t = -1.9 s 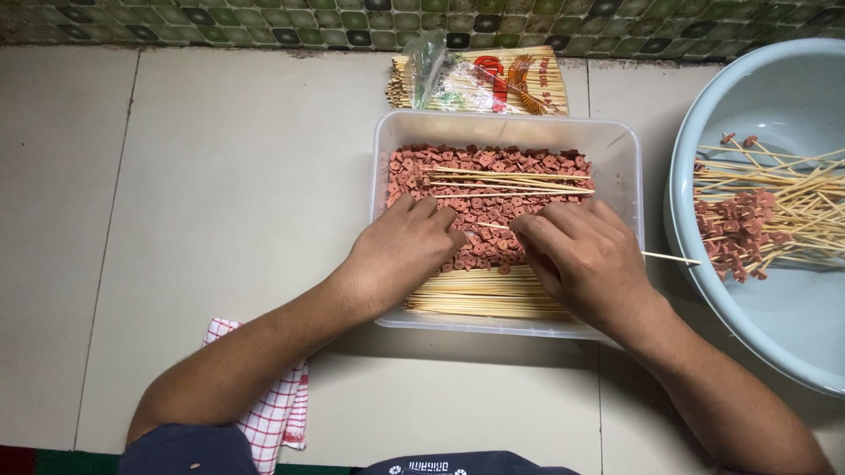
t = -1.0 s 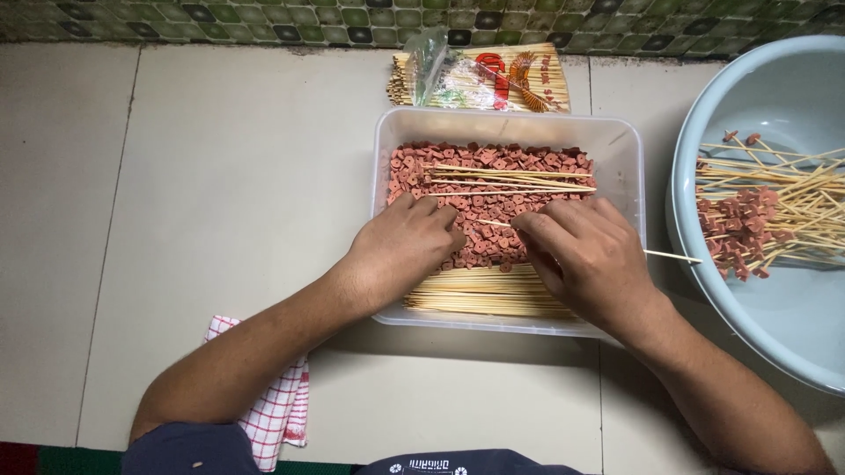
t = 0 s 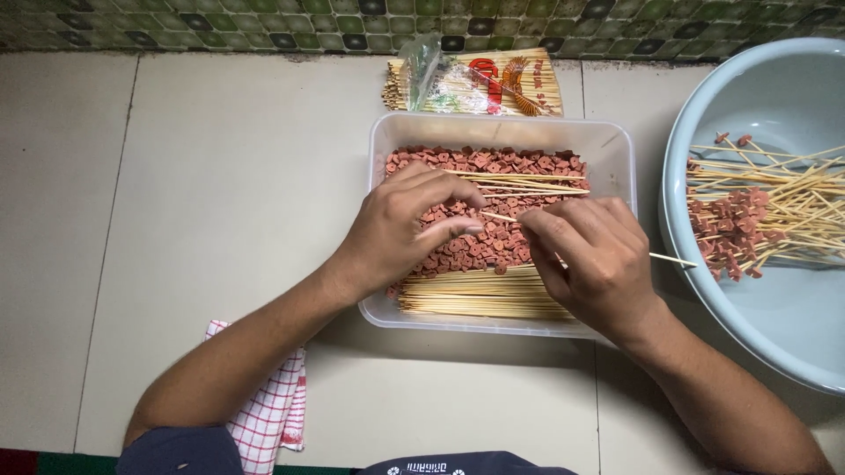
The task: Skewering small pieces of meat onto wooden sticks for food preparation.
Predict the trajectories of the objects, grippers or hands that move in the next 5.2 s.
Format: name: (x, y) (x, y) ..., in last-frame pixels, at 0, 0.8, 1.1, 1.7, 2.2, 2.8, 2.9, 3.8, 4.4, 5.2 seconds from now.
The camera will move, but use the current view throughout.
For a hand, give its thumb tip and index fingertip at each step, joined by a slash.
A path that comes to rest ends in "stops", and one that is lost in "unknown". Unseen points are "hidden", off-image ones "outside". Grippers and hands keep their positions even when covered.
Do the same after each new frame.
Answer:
wooden skewer: (588, 239) (588, 241) (589, 243) (585, 239) (587, 237) (506, 197) stops
left hand: (472, 222)/(480, 198) (483, 238)/(485, 212) (483, 240)/(486, 215) (470, 220)/(472, 205) (471, 219)/(470, 213) (400, 182)/(399, 173) (404, 182)/(403, 180) (391, 195)/(398, 199) (398, 196)/(403, 197) (409, 182)/(417, 172)
right hand: (536, 225)/(528, 219) (533, 232)/(521, 230) (531, 232)/(520, 231) (532, 224)/(521, 223) (532, 225)/(519, 224) (559, 198)/(540, 195) (542, 212)/(532, 201) (525, 228)/(516, 206) (524, 235)/(519, 208) (525, 225)/(517, 211)

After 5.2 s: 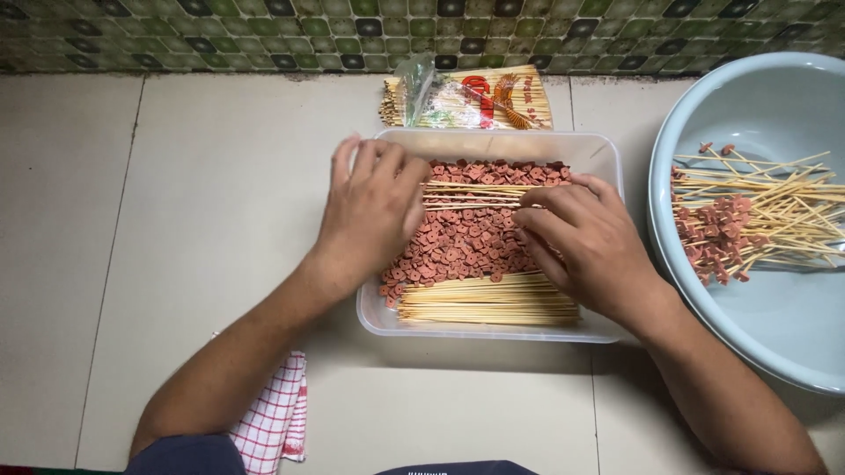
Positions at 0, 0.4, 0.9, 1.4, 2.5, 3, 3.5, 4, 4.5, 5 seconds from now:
wooden skewer: hidden hidden hidden hidden hidden (503, 274) (560, 231) (586, 257) (596, 257) (595, 256)
left hand: (412, 191)/(420, 181) (474, 281)/(475, 264) (467, 281)/(469, 264) (464, 274)/(463, 260) (455, 293)/(452, 279) (458, 278)/(457, 263) (468, 229)/(462, 222) (479, 254)/(479, 241) (448, 259)/(454, 245) (444, 256)/(453, 247)
right hand: (524, 232)/(516, 219) (510, 258)/(506, 257) (512, 280)/(510, 282) (510, 290)/(508, 284) (516, 291)/(511, 283) (511, 278)/(499, 266) (537, 233)/(521, 223) (521, 255)/(506, 248) (530, 244)/(516, 229) (528, 248)/(516, 236)

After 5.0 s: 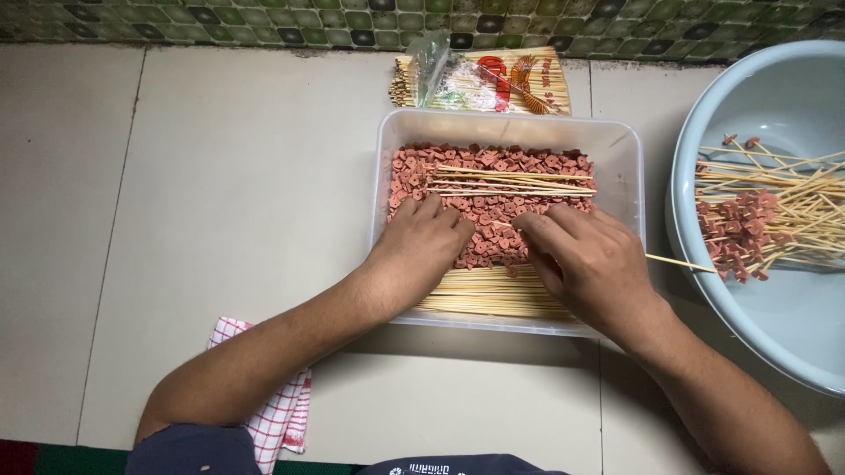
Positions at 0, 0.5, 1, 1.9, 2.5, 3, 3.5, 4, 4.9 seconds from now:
wooden skewer: (606, 247) (606, 241) (606, 242) (604, 241) (600, 239) (511, 198) (505, 187) (505, 187) hidden
small meat slice: hidden (483, 204) (491, 216) (499, 223) (493, 220) hidden hidden hidden hidden
left hand: (449, 244)/(459, 235) (476, 210)/(491, 194) (488, 224)/(498, 201) (492, 235)/(495, 207) (481, 230)/(482, 216) (416, 185)/(420, 176) (401, 189)/(408, 186) (397, 186)/(402, 178) (445, 202)/(449, 186)
right hand: (536, 237)/(525, 225) (542, 228)/(530, 216) (539, 229)/(527, 220) (534, 229)/(525, 226) (534, 230)/(521, 220) (576, 204)/(553, 195) (547, 215)/(533, 194) (539, 226)/(519, 195) (542, 228)/(532, 196)

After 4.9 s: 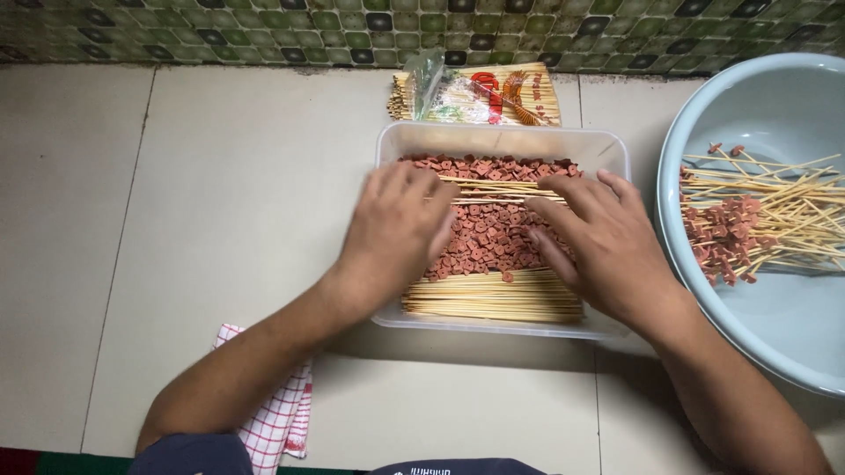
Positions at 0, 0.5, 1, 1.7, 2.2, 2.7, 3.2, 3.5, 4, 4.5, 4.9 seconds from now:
wooden skewer: hidden hidden hidden hidden hidden hidden hidden (505, 254) (497, 272) (546, 246) (593, 254)
left hand: (446, 210)/(449, 195) (475, 270)/(473, 257) (473, 270)/(466, 257) (460, 284)/(459, 264) (455, 291)/(450, 274) (451, 292)/(448, 282) (460, 272)/(459, 262) (463, 254)/(457, 242) (451, 265)/(447, 258) (474, 237)/(460, 233) (465, 235)/(460, 222)
right hand: (539, 234)/(529, 204) (525, 268)/(519, 258) (525, 274)/(516, 261) (523, 293)/(517, 280) (532, 296)/(522, 283) (531, 291)/(521, 282) (527, 282)/(520, 276) (527, 258)/(517, 251) (526, 281)/(519, 273) (564, 243)/(551, 223) (571, 253)/(560, 236)

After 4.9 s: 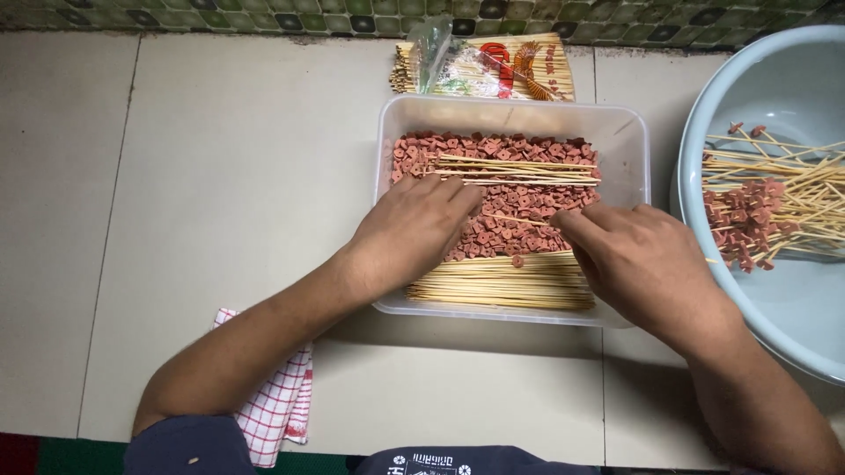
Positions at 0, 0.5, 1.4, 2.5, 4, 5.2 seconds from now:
wooden skewer: (602, 239) (602, 238) (606, 227) (608, 221) (607, 218) (513, 183)
left hand: (468, 219)/(463, 204) (445, 237)/(453, 220) (465, 231)/(463, 216) (479, 193)/(502, 175) (479, 200)/(483, 192) (422, 156)/(424, 151)
right hand: (579, 237)/(568, 220) (573, 239)/(573, 235) (575, 226)/(557, 202) (590, 219)/(566, 191) (583, 221)/(561, 193) (576, 195)/(564, 168)

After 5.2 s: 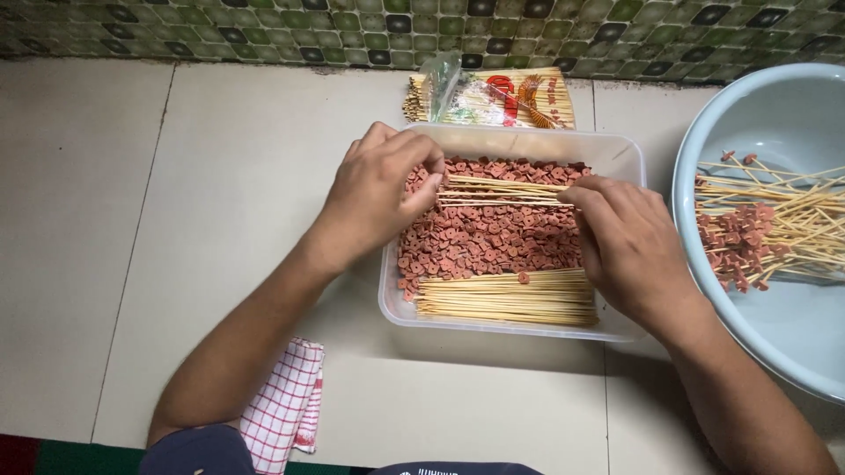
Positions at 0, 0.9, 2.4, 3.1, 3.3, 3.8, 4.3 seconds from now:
bunch of meat-tipped skewers: (515, 190) (515, 190) (509, 196) (510, 211) (511, 212) (508, 214) (526, 235)
left hand: (434, 175)/(436, 171) (428, 187)/(427, 180) (471, 193)/(478, 178) (474, 201)/(478, 189) (472, 211)/(478, 190) (469, 221)/(475, 198) (491, 252)/(485, 219)
right hand: (579, 215)/(568, 189) (554, 236)/(548, 194) (547, 217)/(523, 187) (540, 216)/(538, 210) (536, 220)/(539, 211) (532, 227)/(539, 219) (557, 233)/(568, 232)

